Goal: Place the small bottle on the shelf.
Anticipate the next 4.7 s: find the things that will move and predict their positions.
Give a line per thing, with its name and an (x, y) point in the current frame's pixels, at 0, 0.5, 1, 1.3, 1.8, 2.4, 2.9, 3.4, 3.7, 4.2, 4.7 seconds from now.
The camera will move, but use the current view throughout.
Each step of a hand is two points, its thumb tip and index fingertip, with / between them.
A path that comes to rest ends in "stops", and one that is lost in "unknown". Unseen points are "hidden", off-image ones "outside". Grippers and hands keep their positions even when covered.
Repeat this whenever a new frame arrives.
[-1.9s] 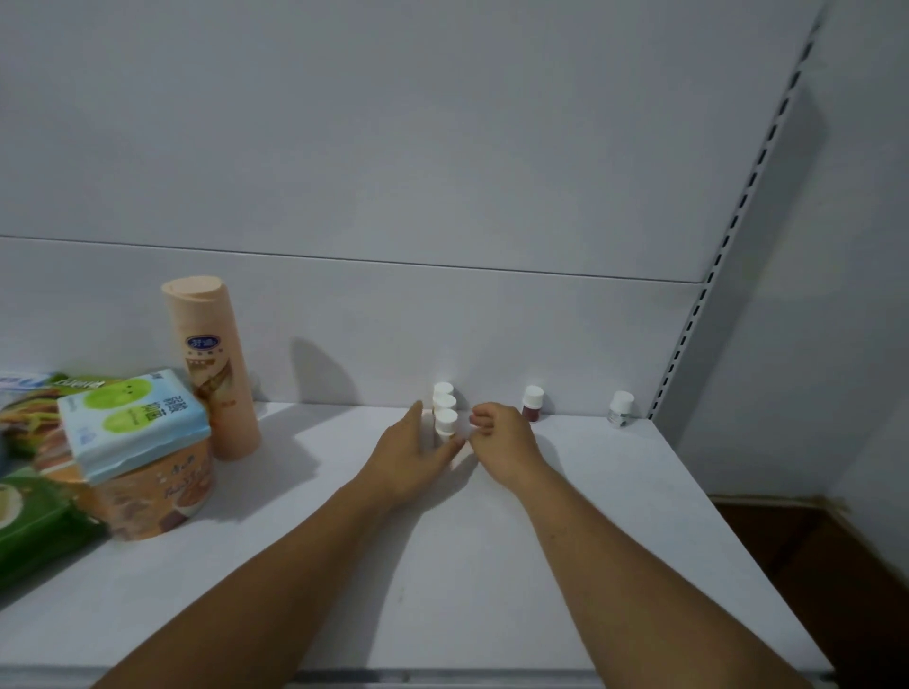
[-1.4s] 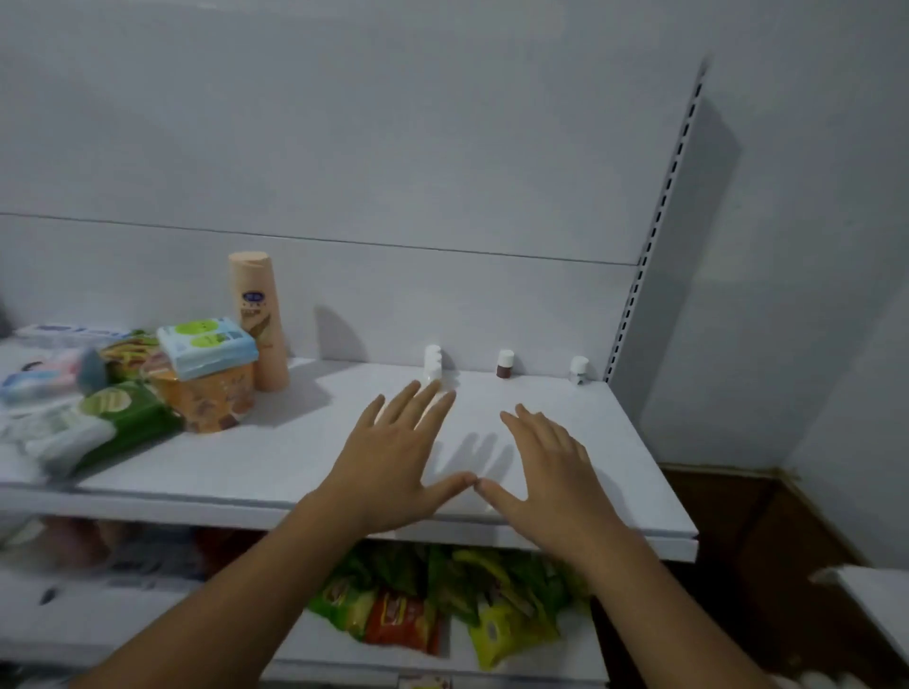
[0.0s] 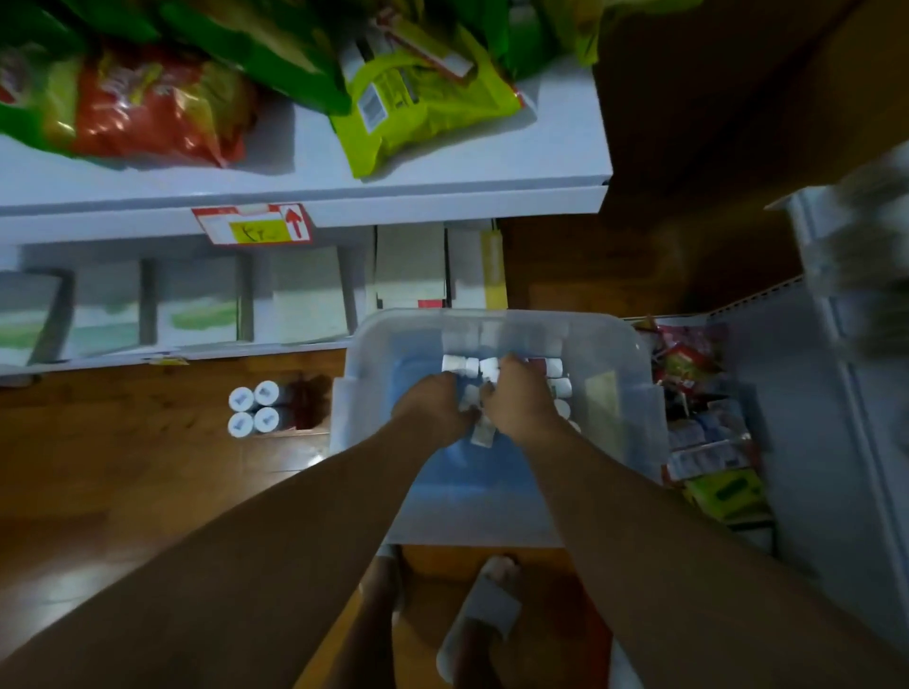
left hand: (477, 413)/(458, 393) (483, 341)/(482, 334) unknown
right hand: (489, 383)/(501, 377) (518, 353)/(503, 347) unknown

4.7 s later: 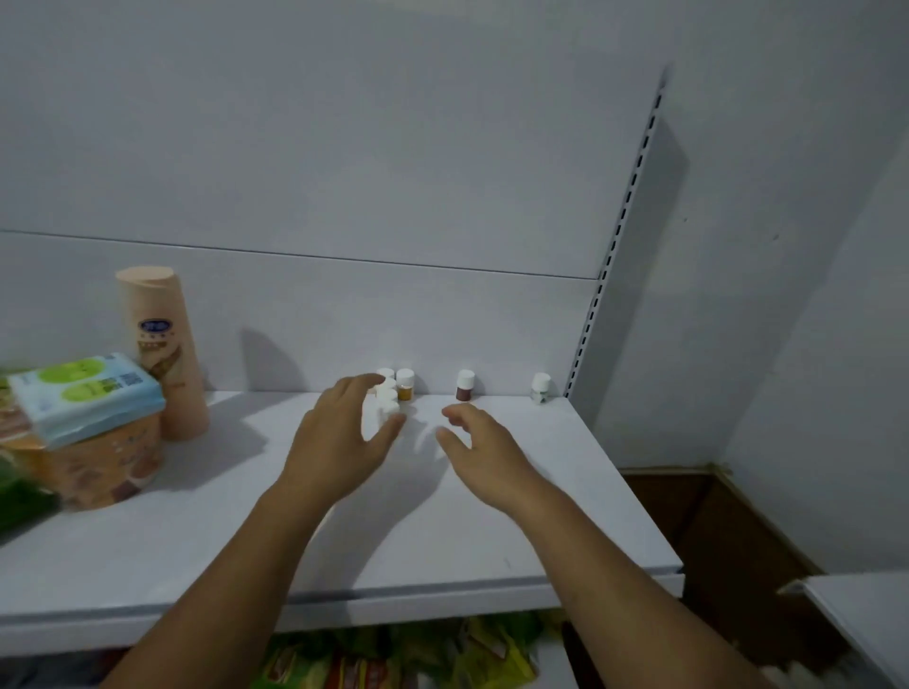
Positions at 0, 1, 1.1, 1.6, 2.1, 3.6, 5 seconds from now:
small white bottle with yellow label: outside outside outside outside outside (489, 595) (415, 406)
small white bottle with yellow label: outside outside outside outside outside (601, 600) (436, 399)
left hand: (402, 415)/(380, 379) outside outside outside outside (525, 627)/(512, 563) (426, 401)/(420, 367)
right hand: (442, 428)/(443, 408) outside outside outside outside (571, 599)/(584, 537) (439, 405)/(439, 393)

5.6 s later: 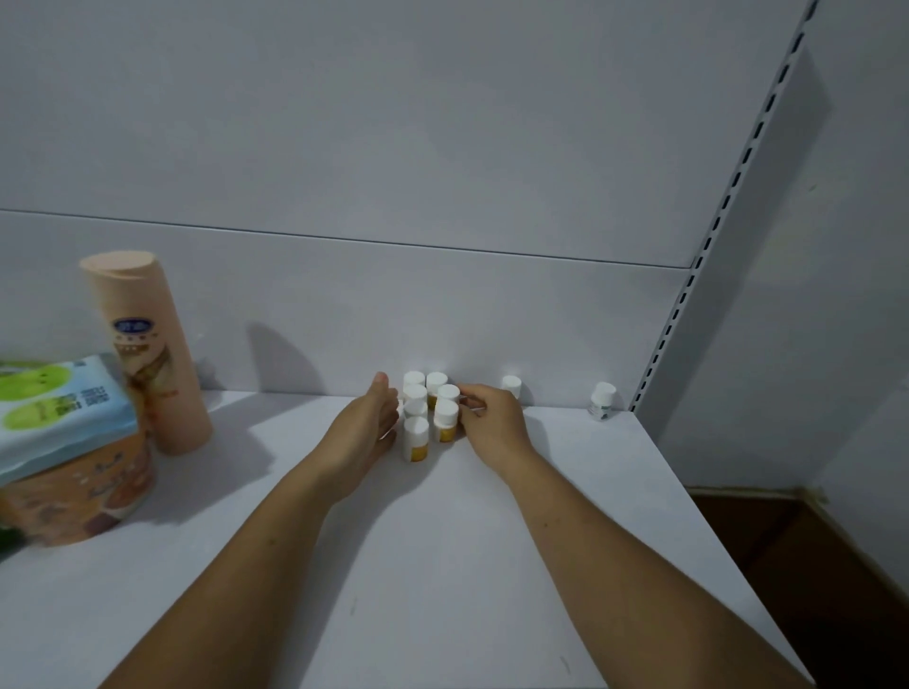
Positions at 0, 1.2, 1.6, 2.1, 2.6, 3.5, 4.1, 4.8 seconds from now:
left hand: (385, 377)/(393, 392) (399, 375)/(432, 389) (400, 377)/(434, 393) (409, 376)/(441, 395) (407, 376)/(443, 397) (518, 635)/(462, 476) outside outside
right hand: (465, 407)/(448, 395) (473, 415)/(454, 407) (452, 435)/(453, 414) (439, 440)/(449, 424) (432, 438)/(456, 430) (536, 639)/(550, 512) outside outside

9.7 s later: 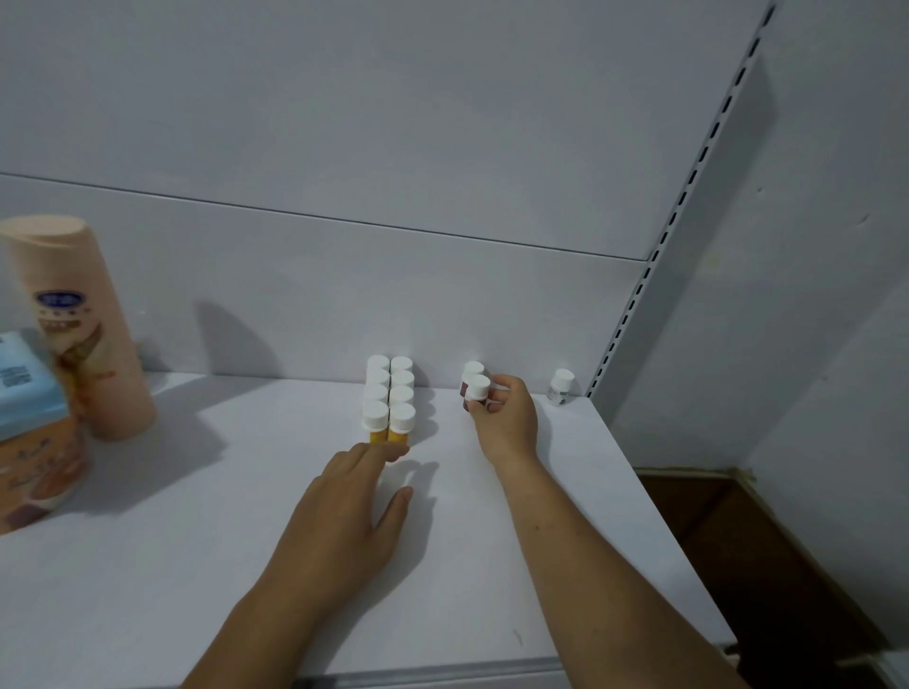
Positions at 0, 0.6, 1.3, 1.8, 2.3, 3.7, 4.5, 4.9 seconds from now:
left hand: (405, 490)/(405, 449) (408, 491)/(405, 447) outside/(522, 675) outside outside outside unknown
right hand: (474, 395)/(490, 381) (474, 414)/(502, 385) outside outside outside outside unknown

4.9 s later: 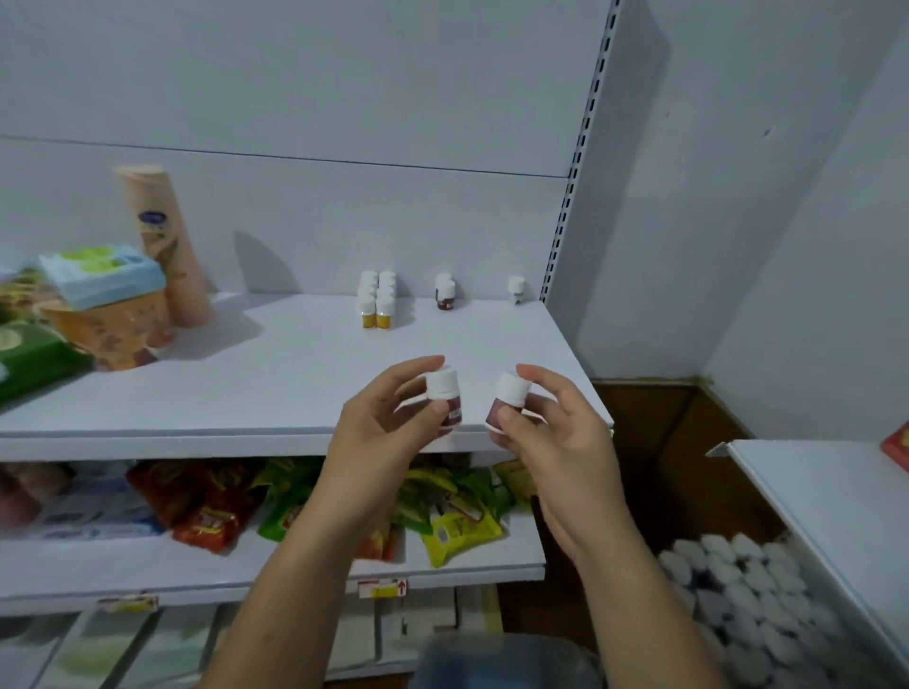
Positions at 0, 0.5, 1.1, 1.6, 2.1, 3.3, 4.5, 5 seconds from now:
small white bottle with dark red label: (443, 396) (444, 306) (450, 303) (448, 296) (448, 296) (450, 295) (447, 296) (446, 287)
small white bottle with dark red label: (507, 402) (472, 303) (463, 298) (470, 297) (465, 288) stops
left hand: (441, 403)/(442, 361) (445, 314)/(447, 304) (459, 311)/(459, 306) (455, 300)/(450, 297) (453, 293)/(446, 292) (446, 304)/(451, 291) (442, 304)/(442, 299) (469, 331)/(451, 290)
right hand: (498, 411)/(518, 369) (469, 316)/(474, 298) (464, 313)/(465, 300) (471, 302)/(474, 299) (477, 299)/(471, 296) (468, 309)/(449, 295) (470, 307)/(456, 303) (480, 344)/(494, 308)

